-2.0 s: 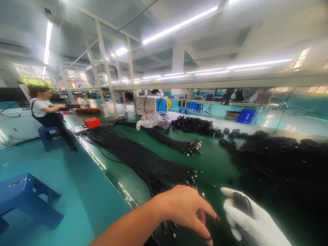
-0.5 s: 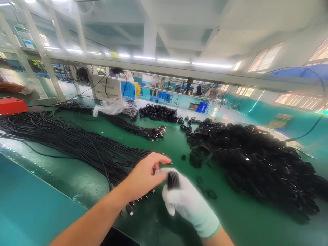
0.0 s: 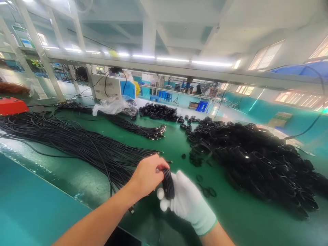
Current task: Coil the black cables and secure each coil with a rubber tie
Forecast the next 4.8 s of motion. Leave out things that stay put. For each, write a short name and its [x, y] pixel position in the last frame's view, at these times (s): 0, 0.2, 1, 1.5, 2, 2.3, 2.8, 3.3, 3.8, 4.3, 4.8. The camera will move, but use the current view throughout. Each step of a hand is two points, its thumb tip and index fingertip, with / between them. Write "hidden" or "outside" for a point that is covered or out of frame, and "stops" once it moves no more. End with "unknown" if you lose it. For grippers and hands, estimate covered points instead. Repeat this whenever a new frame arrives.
black cable: [168, 184] [165, 183] [164, 180] [164, 179] [162, 186] [176, 174] hidden hidden hidden hidden hidden
black cable: hidden hidden hidden hidden hidden hidden hidden [102, 144] [109, 120] [134, 134] [167, 189]
left hand: [160, 172]/[169, 171] [160, 171]/[167, 168] [164, 184]/[161, 185] [161, 180]/[160, 184] [156, 174]/[165, 174] [148, 160]/[147, 156] [126, 187]/[127, 188] [104, 146]/[104, 144] [103, 122]/[107, 123] [117, 124]/[122, 124] [166, 181]/[166, 187]
right hand: [175, 172]/[160, 176] [172, 170]/[159, 174] [158, 195]/[157, 176] [161, 192]/[157, 176] [164, 190]/[156, 173] [181, 170]/[170, 163] [195, 146]/[198, 140] [187, 143]/[191, 138] [188, 147]/[190, 138] [159, 179]/[142, 189] [166, 205]/[142, 209]

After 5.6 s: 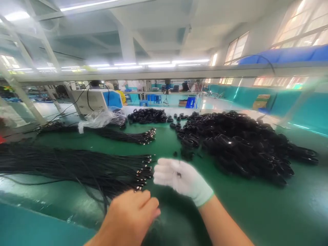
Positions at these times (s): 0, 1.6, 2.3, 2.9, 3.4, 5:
black cable: [160, 198] [166, 185] [165, 185] [148, 223] [164, 186] [145, 215]
right hand: [171, 162]/[163, 163] [163, 172]/[158, 168] [166, 172]/[158, 166] [143, 217]/[139, 216] unknown

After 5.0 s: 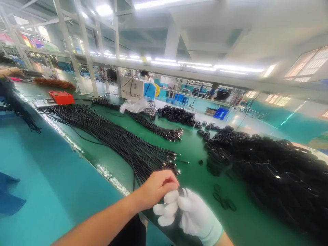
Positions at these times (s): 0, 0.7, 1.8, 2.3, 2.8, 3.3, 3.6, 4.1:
black cable: [180, 204] [169, 208] [174, 212] [185, 210] [191, 190] [193, 189] [190, 189] [195, 194]
left hand: [175, 186]/[178, 188] [157, 208]/[166, 199] [168, 211]/[181, 203] [179, 197]/[191, 202] [182, 180]/[194, 188] [185, 180]/[188, 175] [185, 181]/[185, 179] [184, 181]/[187, 183]

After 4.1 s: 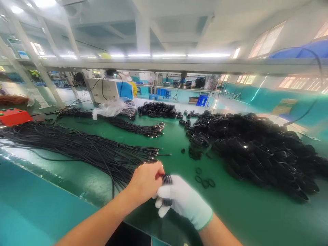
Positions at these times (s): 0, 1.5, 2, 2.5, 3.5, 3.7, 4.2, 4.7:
black cable: [167, 188] [165, 173] [165, 177] [165, 183] [175, 174] [172, 172] [164, 179] [160, 172]
left hand: [157, 178]/[161, 179] [157, 173]/[154, 180] unknown
right hand: [157, 193]/[154, 192] [157, 171]/[159, 166] unknown

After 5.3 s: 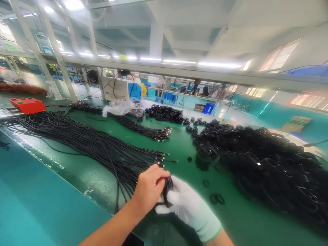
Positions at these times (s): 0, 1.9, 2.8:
left hand: [161, 177]/[171, 176] [116, 143]/[116, 145] [169, 177]/[170, 173]
right hand: [168, 196]/[160, 177] [195, 164]/[191, 160] unknown

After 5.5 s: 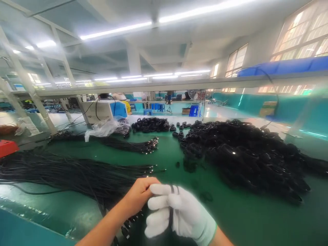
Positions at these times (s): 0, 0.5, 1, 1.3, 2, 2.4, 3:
black cable: [172, 207] [167, 217] [173, 196] [164, 215] [172, 193] [157, 220] [159, 229]
left hand: [158, 185]/[160, 192] [164, 204]/[158, 200] [152, 202]/[153, 210] [158, 210]/[156, 209] [151, 209]/[153, 216] [155, 208]/[148, 207] [154, 211]/[151, 212]
right hand: [173, 199]/[159, 194] [162, 210]/[149, 209] [173, 180]/[164, 176] [158, 209]/[152, 205] [173, 177]/[166, 171] [152, 208]/[144, 206] [155, 218]/[145, 225]

